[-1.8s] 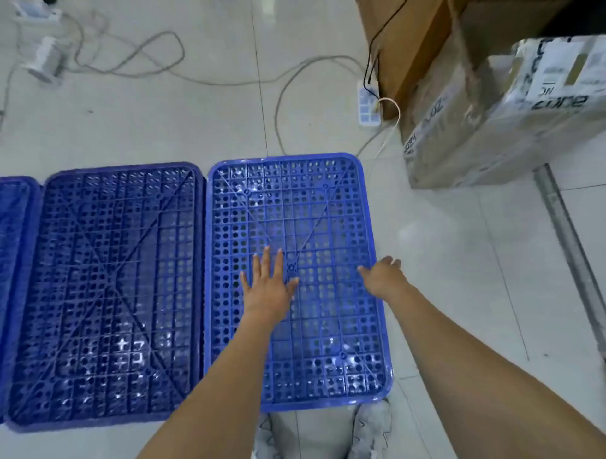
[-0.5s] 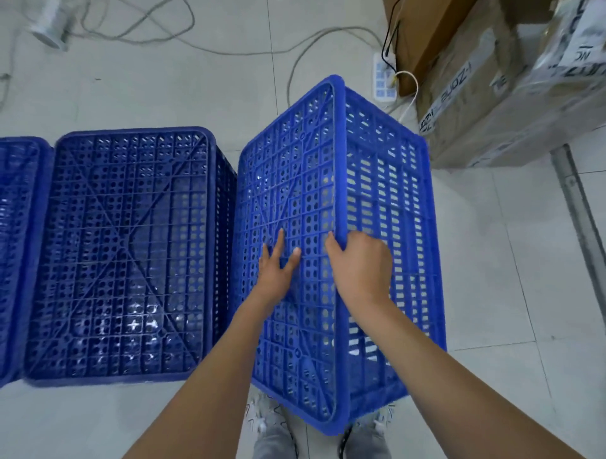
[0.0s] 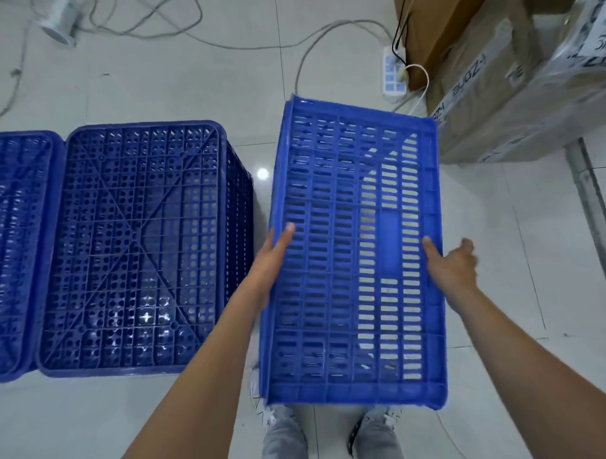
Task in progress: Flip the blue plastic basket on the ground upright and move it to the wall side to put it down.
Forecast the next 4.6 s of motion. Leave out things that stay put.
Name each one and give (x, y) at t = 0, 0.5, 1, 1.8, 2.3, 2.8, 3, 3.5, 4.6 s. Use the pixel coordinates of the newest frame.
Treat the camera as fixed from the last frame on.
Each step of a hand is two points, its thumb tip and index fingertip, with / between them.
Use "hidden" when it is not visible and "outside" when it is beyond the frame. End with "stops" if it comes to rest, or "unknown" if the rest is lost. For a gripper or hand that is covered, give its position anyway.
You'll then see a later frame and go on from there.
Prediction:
blue plastic basket: (355, 254) (349, 255) (372, 257) (354, 255) (352, 253) (374, 247) (350, 242) hidden hidden
left hand: (296, 228)/(281, 232) (304, 255)/(256, 235) (307, 241)/(310, 251) (282, 255)/(260, 237) (275, 246)/(268, 238) (209, 220)/(200, 218) outside unknown
right hand: (422, 237)/(455, 248) (418, 233)/(409, 267) (339, 253)/(348, 266) (422, 249)/(450, 237) (429, 248)/(435, 248) (503, 187)/(509, 194) outside unknown

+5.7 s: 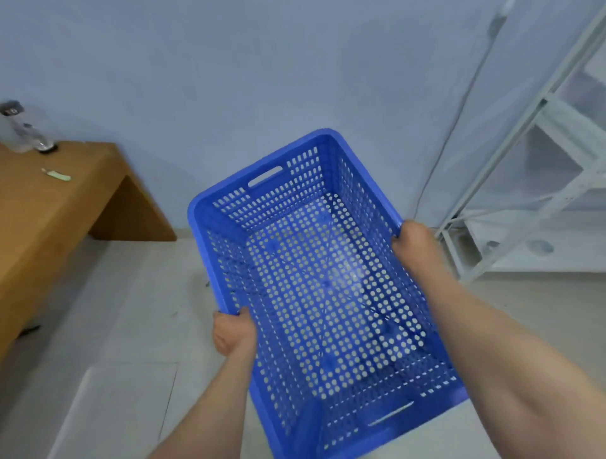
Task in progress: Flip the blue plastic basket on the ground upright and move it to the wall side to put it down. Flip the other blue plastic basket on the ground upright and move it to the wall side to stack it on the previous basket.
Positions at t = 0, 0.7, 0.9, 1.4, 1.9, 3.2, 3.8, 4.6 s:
blue plastic basket: (324, 293) (313, 238) (312, 238) (301, 244) (300, 248) (302, 238) (309, 227) (309, 227)
left hand: (245, 308)/(232, 318) (301, 281)/(301, 284) (304, 281)/(302, 283) (309, 283)/(309, 286) (304, 274)/(305, 280) (264, 244)/(255, 238) (296, 121)/(289, 116) (605, 312)/(603, 278)
right hand: (402, 238)/(404, 238) (329, 198)/(327, 195) (323, 199)/(319, 196) (308, 215)/(303, 211) (319, 245)/(322, 233) (345, 245)/(353, 232) (347, 120)/(356, 110) outside

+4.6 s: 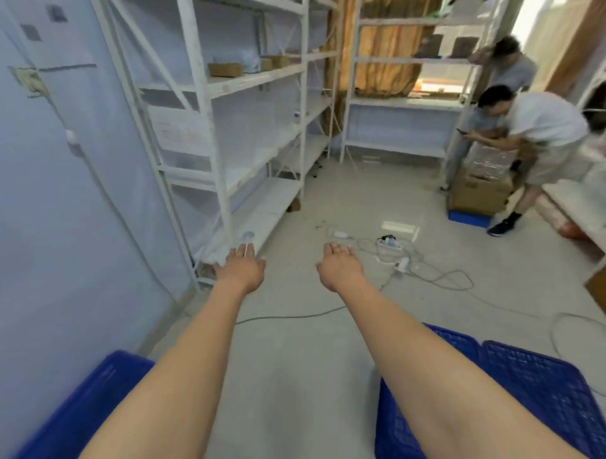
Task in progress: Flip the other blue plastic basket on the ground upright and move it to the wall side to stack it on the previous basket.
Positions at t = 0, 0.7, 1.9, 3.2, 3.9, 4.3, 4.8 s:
dark blue plastic basket: (544, 397) (544, 397) (544, 397) (593, 413) (566, 412) (603, 419) outside
left hand: (261, 257)/(251, 245) outside/(586, 302) (572, 423)/(548, 397) (563, 394)/(559, 404) (541, 397)/(513, 392) (558, 405)/(541, 407) (564, 416)/(554, 407)
right hand: (319, 260)/(329, 242) outside outside outside outside outside (572, 444)/(573, 443)

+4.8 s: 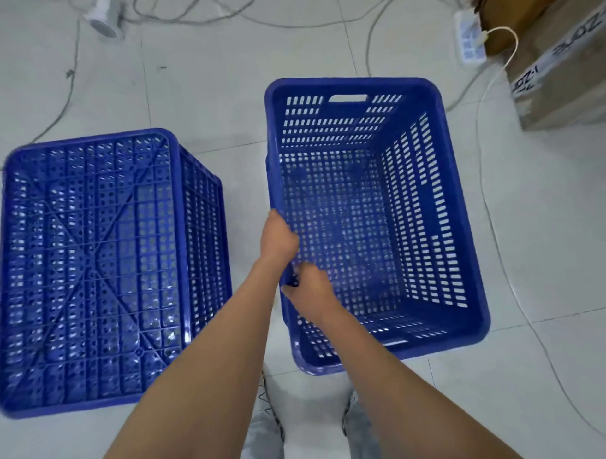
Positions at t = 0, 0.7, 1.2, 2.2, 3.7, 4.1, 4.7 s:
dark blue plastic basket: (369, 222) (349, 225) (347, 226) hidden hidden hidden outside
left hand: (292, 231)/(284, 219) (267, 226)/(260, 215) (261, 223)/(255, 219) unknown
right hand: (288, 284)/(293, 279) (423, 204)/(442, 190) (430, 205)/(435, 201) unknown

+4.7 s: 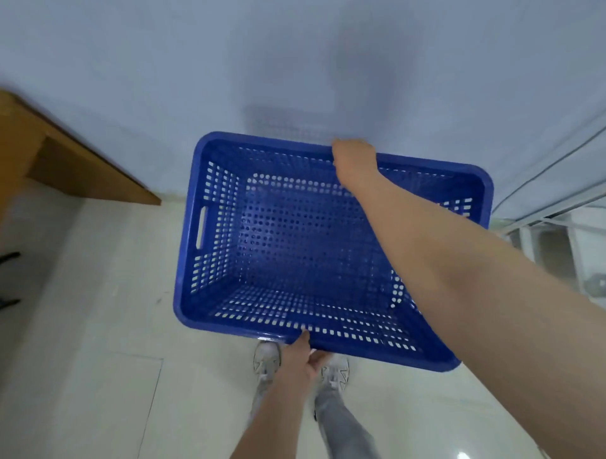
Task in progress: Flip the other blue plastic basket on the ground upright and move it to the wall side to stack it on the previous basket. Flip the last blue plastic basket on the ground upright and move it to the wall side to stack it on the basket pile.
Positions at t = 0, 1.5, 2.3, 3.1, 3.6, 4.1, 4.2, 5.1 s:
dark blue plastic basket: (327, 251) (305, 218) stops
left hand: (316, 333)/(317, 333) (293, 189)/(280, 174) unknown
right hand: (351, 171)/(342, 157) (401, 194)/(403, 169) unknown

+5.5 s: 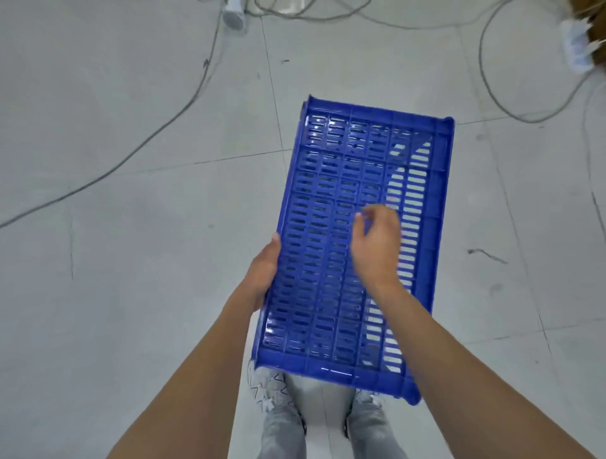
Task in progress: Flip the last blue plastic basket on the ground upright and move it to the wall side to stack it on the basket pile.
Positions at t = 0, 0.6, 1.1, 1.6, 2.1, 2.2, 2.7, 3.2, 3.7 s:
blue plastic basket: (352, 248) (355, 237) (318, 228) (300, 235) (308, 238) (308, 240) (296, 252) outside hidden
left hand: (287, 235)/(300, 243) (293, 252)/(279, 248) (259, 228)/(258, 228) (235, 255)/(229, 237) (239, 248)/(233, 243) (238, 247)/(233, 242) (140, 272)/(134, 272) unknown
right hand: (357, 214)/(362, 214) (406, 226)/(424, 253) (304, 205)/(306, 234) (376, 242)/(401, 239) (382, 224)/(387, 220) (382, 224)/(385, 220) (413, 172)/(422, 170) unknown

